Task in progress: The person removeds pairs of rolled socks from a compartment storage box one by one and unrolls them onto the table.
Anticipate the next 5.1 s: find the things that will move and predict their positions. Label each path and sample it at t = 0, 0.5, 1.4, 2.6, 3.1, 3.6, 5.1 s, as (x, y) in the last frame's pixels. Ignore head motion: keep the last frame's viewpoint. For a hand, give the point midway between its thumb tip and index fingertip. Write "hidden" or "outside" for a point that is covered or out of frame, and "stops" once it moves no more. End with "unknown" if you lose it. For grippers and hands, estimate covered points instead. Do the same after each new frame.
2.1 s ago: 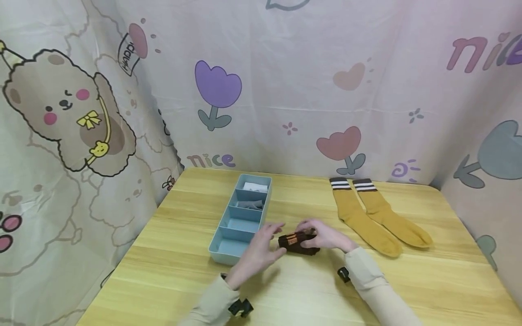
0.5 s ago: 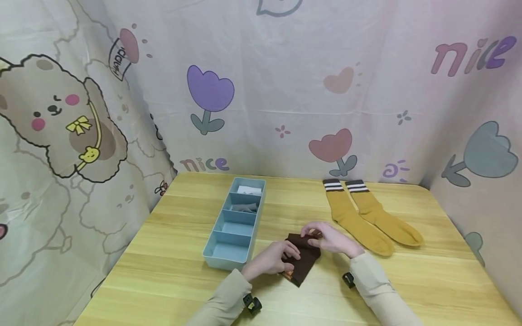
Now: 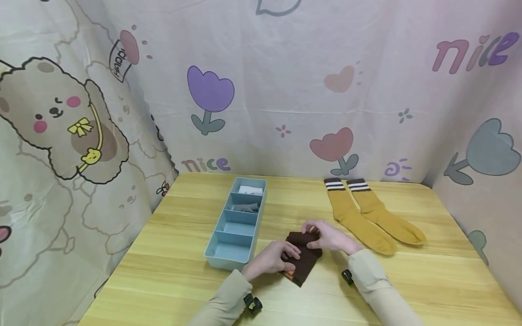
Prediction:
brown sock with orange trim: (304, 257) (305, 251) (305, 247) (305, 244) (304, 244) (303, 242) (298, 232)
brown sock with orange trim: (304, 259) (305, 253) (305, 249) (305, 246) (304, 246) (303, 243) (298, 233)
left hand: (293, 268) (292, 268) (292, 269) (292, 268) (292, 268) (292, 268) (283, 239)
right hand: (302, 243) (298, 226) (297, 219) (296, 212) (297, 207) (297, 206) (323, 225)

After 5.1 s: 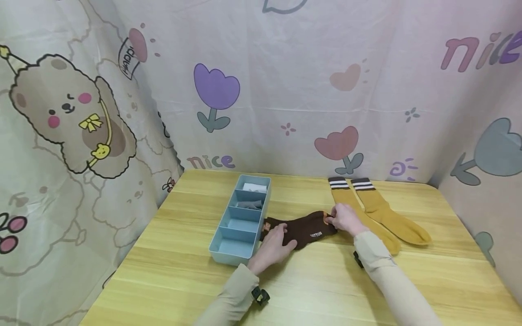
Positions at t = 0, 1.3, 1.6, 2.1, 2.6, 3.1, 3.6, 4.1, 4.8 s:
brown sock with orange trim: (302, 229) (303, 224) (303, 224) (300, 223) (299, 222) (296, 219) (299, 213) (314, 212) (320, 215)
left hand: (286, 236) (291, 213) (289, 209) (281, 204) (281, 203) (280, 201) (282, 192) (299, 196) (305, 206)
right hand: (326, 223) (321, 245) (320, 247) (314, 246) (312, 245) (306, 245) (304, 237) (323, 232) (334, 230)

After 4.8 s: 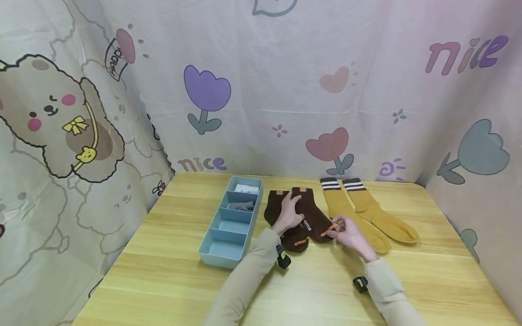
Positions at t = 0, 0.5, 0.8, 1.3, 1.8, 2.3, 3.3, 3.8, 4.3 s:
brown sock with orange trim: (312, 216) (309, 212) (307, 206) (305, 200) stops
brown sock with orange trim: (285, 225) (283, 218) (281, 213) (279, 204) (279, 200) stops
left hand: (297, 207) (295, 214) (294, 209) (292, 201) (292, 199) (292, 198) (258, 192) (215, 205) (212, 215)
right hand: (326, 230) (306, 235) (302, 231) (302, 224) (302, 220) (301, 219) (297, 215) (277, 218) (271, 217)

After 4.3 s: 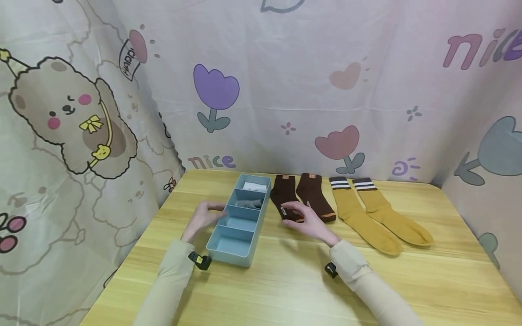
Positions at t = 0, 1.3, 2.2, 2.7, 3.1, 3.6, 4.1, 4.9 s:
gray ankle sock: (249, 204) (247, 208) (245, 207) (244, 206) (255, 204) (284, 236) (308, 259) (308, 265)
gray ankle sock: (249, 204) (247, 208) (245, 207) (244, 206) (255, 204) (284, 236) (308, 259) (308, 265)
left hand: (220, 212) (218, 222) (217, 221) (218, 221) (223, 213) (276, 231) (298, 254) (295, 270)
right hand: (278, 215) (231, 211) (234, 213) (233, 203) (247, 202) (279, 231) (305, 251) (308, 265)

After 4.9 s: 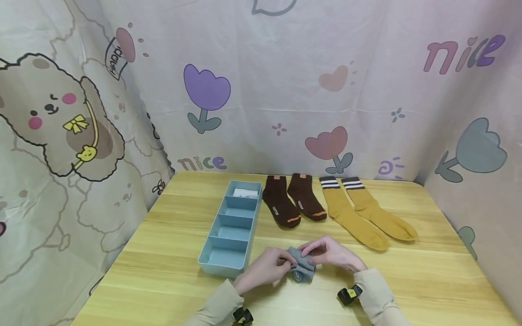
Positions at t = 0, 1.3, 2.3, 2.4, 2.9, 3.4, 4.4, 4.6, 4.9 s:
left hand: (289, 268) (292, 282) (290, 285) (290, 285) (289, 286) (288, 286) (287, 288) (287, 286) (290, 285)
right hand: (301, 263) (301, 257) (300, 250) (300, 249) (299, 251) (300, 246) (304, 240) stops

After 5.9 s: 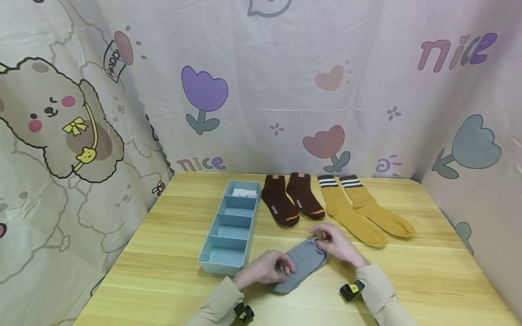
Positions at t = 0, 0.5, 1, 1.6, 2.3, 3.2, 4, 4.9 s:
gray ankle sock: (302, 264) (298, 261) (292, 258) (291, 259) (297, 266) (302, 268) (321, 256) (316, 256)
gray ankle sock: (303, 266) (298, 267) (292, 266) (289, 265) (294, 272) (300, 270) stops
left hand: (284, 281) (273, 267) (279, 254) (274, 250) (277, 250) (280, 250) (297, 239) (294, 244)
right hand: (309, 241) (312, 255) (311, 273) (309, 281) (320, 297) (326, 293) (351, 281) (339, 280)

